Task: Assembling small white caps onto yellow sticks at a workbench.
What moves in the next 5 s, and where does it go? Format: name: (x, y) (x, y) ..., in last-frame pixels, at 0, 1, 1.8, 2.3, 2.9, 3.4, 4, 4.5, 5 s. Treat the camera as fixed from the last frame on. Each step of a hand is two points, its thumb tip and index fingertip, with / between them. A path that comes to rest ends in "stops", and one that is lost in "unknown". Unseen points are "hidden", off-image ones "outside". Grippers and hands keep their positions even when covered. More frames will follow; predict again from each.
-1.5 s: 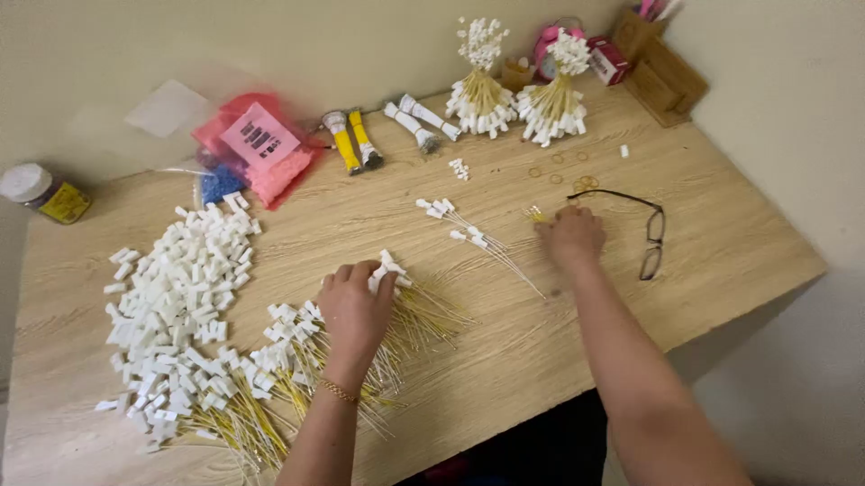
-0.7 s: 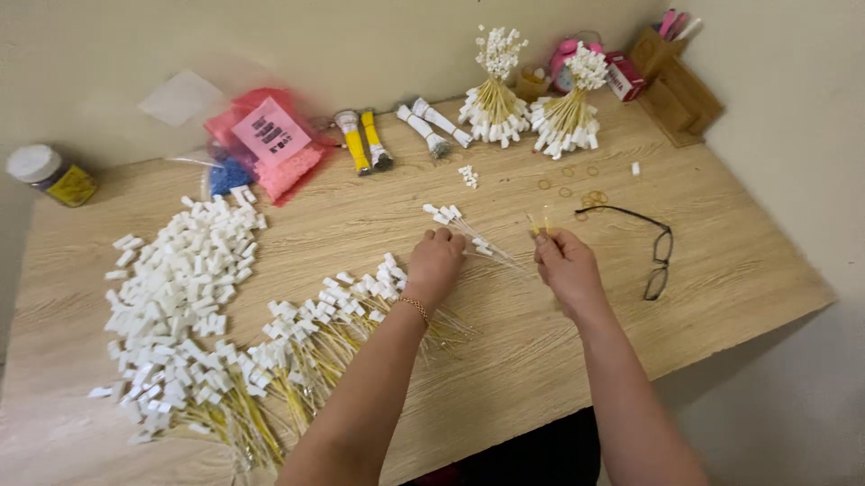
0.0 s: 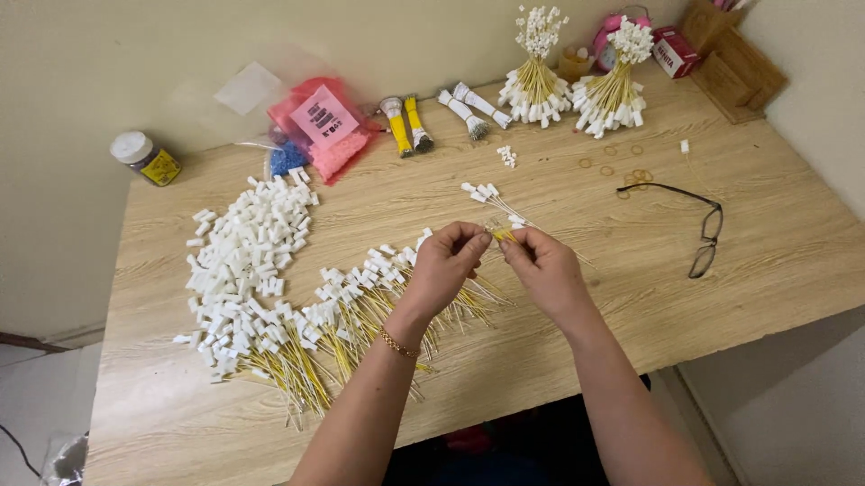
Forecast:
bunch of yellow sticks: (507, 238) (514, 238) (501, 248) (500, 251) (494, 251) (495, 250) (548, 233) (524, 235) (494, 240)
white-capped stick: (487, 236) (473, 242) (466, 245) (472, 248) (471, 248) (473, 249) (428, 240) hidden hidden
white-capped stick: (518, 227) (518, 227) (518, 227) (518, 227) (518, 227) (518, 227) (520, 229) (503, 227) (471, 240)
left hand: (487, 239)/(486, 238) (463, 237)/(464, 226) (457, 236)/(461, 222) (465, 240)/(465, 229) (464, 240)/(465, 231) (466, 242)/(466, 234) (438, 245)/(430, 239) (476, 247)/(467, 229) (467, 243)/(471, 230)
right hand: (503, 245)/(502, 250) (493, 247)/(494, 245) (485, 253)/(490, 252) (490, 253)/(495, 254) (484, 257)/(490, 255) (481, 255)/(489, 255) (537, 241)/(546, 235) (519, 243)/(526, 244) (495, 246)/(493, 251)

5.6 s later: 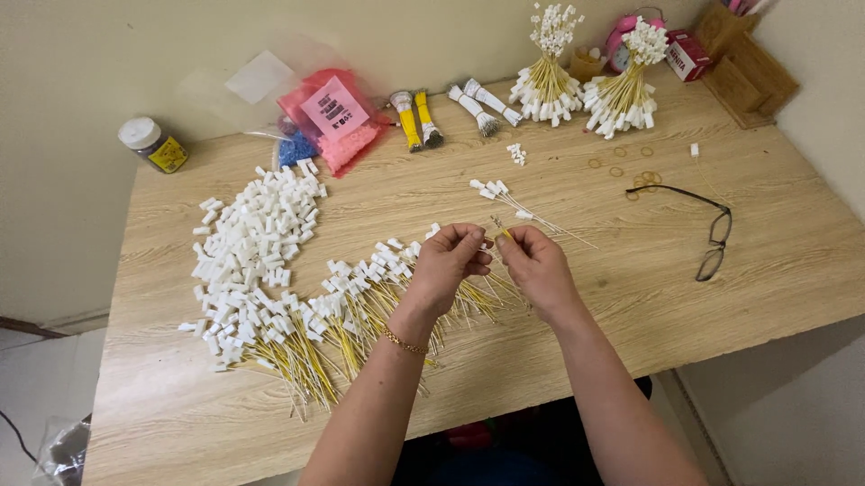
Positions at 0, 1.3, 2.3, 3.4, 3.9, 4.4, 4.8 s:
bunch of yellow sticks: (507, 235) (504, 243) (515, 246) (509, 248) (511, 249) (509, 247) (495, 249)
left hand: (479, 232)/(482, 234) (471, 232)/(476, 217) (474, 231)/(477, 217) (470, 229)/(472, 220) (472, 229)/(473, 220) (480, 229)/(481, 219) (471, 236)/(471, 228)
right hand: (499, 240)/(499, 245) (491, 245)/(493, 243) (499, 254)/(503, 256) (503, 251)/(505, 251) (503, 251)/(507, 250) (499, 250)/(502, 249) (485, 252)/(489, 249)

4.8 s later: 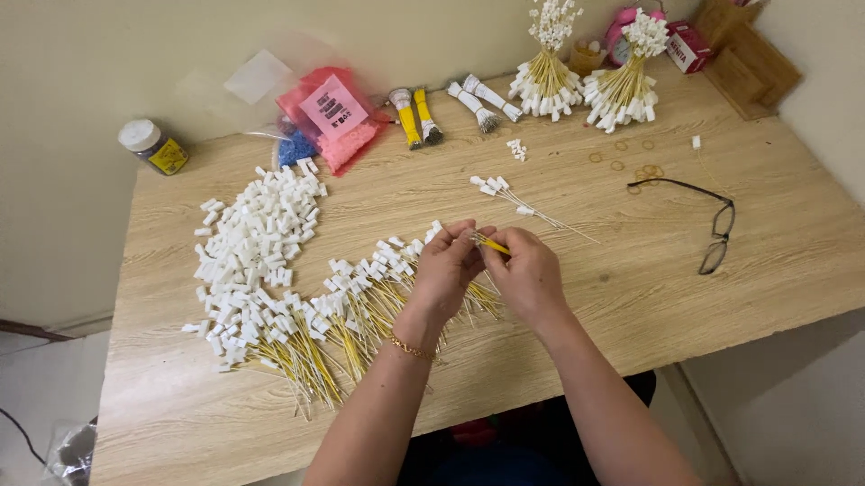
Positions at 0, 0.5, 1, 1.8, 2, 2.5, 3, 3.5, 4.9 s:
bunch of yellow sticks: (496, 246) (557, 211) (542, 211) (509, 237) (512, 234) (519, 233) (514, 237) (507, 243) (494, 244)
white-capped stick: (474, 240) (433, 233) hidden hidden hidden hidden hidden hidden hidden
white-capped stick: (526, 211) (526, 211) (518, 201) (486, 237) (487, 237) (486, 236) (473, 233) (470, 235) (468, 242)
left hand: (472, 233)/(472, 224) (437, 240)/(426, 230) (476, 231)/(465, 216) (484, 232)/(486, 226) (479, 230)/(482, 226) (480, 232)/(483, 230) (466, 224)/(470, 212) (462, 225)/(466, 210) (466, 232)/(464, 220)
right hand: (486, 248)/(490, 245) (545, 214)/(555, 215) (532, 218)/(541, 214) (494, 238)/(493, 248) (498, 235)/(497, 247) (494, 239)/(497, 235) (489, 239)/(497, 238) (487, 241)/(493, 240) (484, 249)/(488, 246)

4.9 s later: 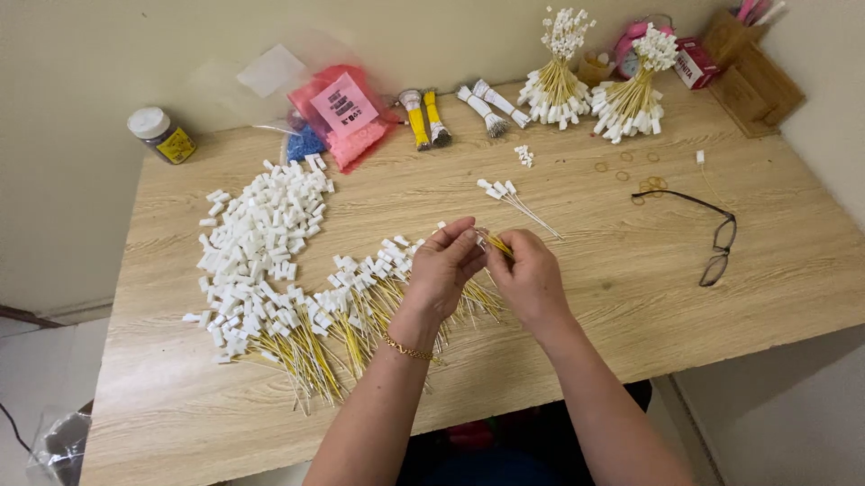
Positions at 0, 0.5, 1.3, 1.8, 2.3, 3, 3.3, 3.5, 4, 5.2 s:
bunch of yellow sticks: (501, 246) (488, 244) (528, 208) (528, 232) (513, 239) (501, 250) (513, 246) (509, 246) (514, 252) (495, 251)
white-capped stick: (480, 240) (471, 240) (432, 231) hidden hidden hidden hidden hidden hidden hidden
white-capped stick: (484, 184) (484, 184) (484, 184) (505, 224) (491, 230) (488, 246) (487, 247) (488, 247) (472, 244) (477, 246)
white-capped stick: (500, 188) (500, 188) (500, 188) (517, 220) stops
white-capped stick: (492, 193) (492, 193) (492, 193) (501, 214) (511, 217) stops
white-capped stick: (511, 188) (511, 188) (511, 188) (525, 216) (532, 219) stops
left hand: (473, 233)/(472, 221) (467, 238)/(466, 228) (440, 236)/(432, 223) (475, 249)/(474, 236) (493, 241)/(479, 218) (484, 245)/(484, 240) (483, 245)/(485, 242) (484, 246)/(486, 240) (467, 240)/(467, 221) (469, 240)/(472, 228)
right hand: (491, 250)/(495, 247) (481, 248)/(485, 249) (526, 211)/(535, 213) (518, 238)/(527, 229) (500, 248)/(507, 244) (490, 251)/(490, 260) (490, 244)/(491, 252) (489, 249)/(490, 254) (494, 255)/(503, 250) (487, 255)/(493, 257)

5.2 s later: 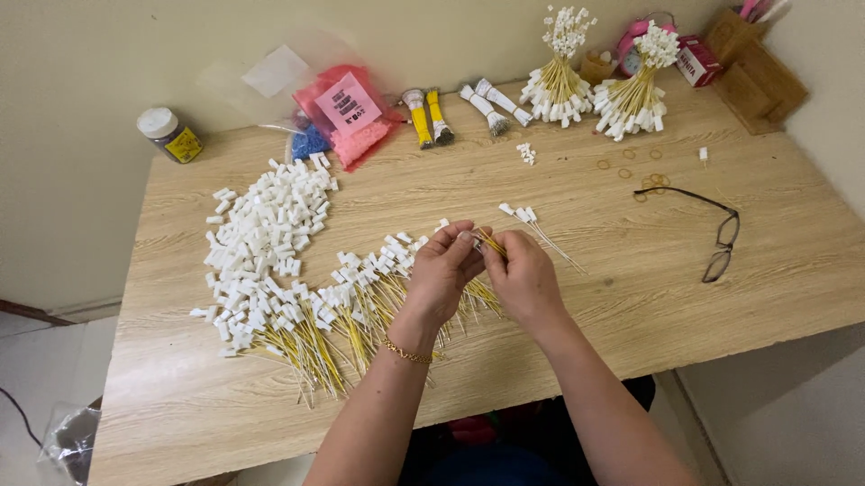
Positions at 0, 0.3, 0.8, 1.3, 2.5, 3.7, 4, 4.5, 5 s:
bunch of yellow sticks: (493, 244) (494, 244) (493, 251) (492, 251) (528, 221) (509, 238) (509, 240) (515, 235) (513, 245)
white-capped stick: (523, 215) (523, 215) (523, 215) (523, 215) (522, 213) (480, 241) (478, 240) (472, 236) (473, 235)
left hand: (468, 234)/(471, 222) (462, 237)/(464, 226) (467, 237)/(469, 226) (470, 237)/(472, 227) (462, 233)/(453, 217) (471, 235)/(479, 236) (469, 231)/(472, 223) (463, 227)/(459, 216) (461, 226)/(458, 216)
right hand: (486, 248)/(491, 251) (481, 248)/(484, 253) (486, 254)/(492, 253) (487, 255)/(491, 252) (524, 225)/(531, 227) (494, 239)/(497, 247) (486, 243)/(487, 242) (495, 237)/(492, 243) (491, 244)/(494, 244)

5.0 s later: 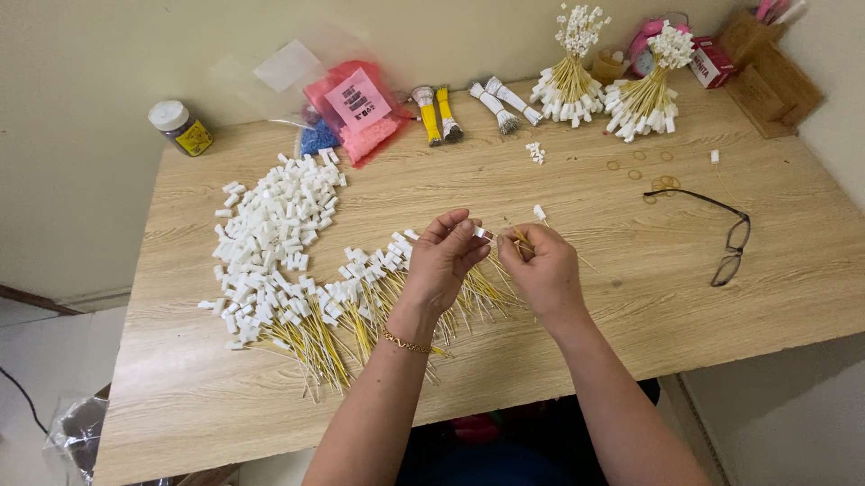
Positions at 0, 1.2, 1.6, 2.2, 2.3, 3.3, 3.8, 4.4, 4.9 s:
bunch of yellow sticks: (522, 244) (501, 246) (493, 244) (552, 228) (548, 226) (502, 236) (520, 240) (514, 238) (503, 234)
white-capped stick: (481, 234) (481, 242) (476, 242) (428, 236) hidden hidden hidden hidden hidden
white-capped stick: (541, 213) (541, 213) (541, 213) (537, 215) (527, 209) (488, 235) (487, 242) (476, 232) (474, 230)
left hand: (469, 224)/(466, 214) (473, 229)/(472, 226) (471, 232)/(469, 230) (449, 231)/(437, 217) (464, 227)/(452, 215) (485, 231)/(486, 227) (482, 233)/(483, 223) (469, 230)/(467, 218) (468, 230)/(466, 218)
right hand: (499, 243)/(502, 243) (494, 243)/(496, 245) (490, 244)/(492, 248) (555, 231)/(558, 237) (539, 230)/(546, 231) (499, 235)/(497, 239) (497, 235)/(498, 232) (500, 237)/(497, 245) (494, 237)/(490, 242)

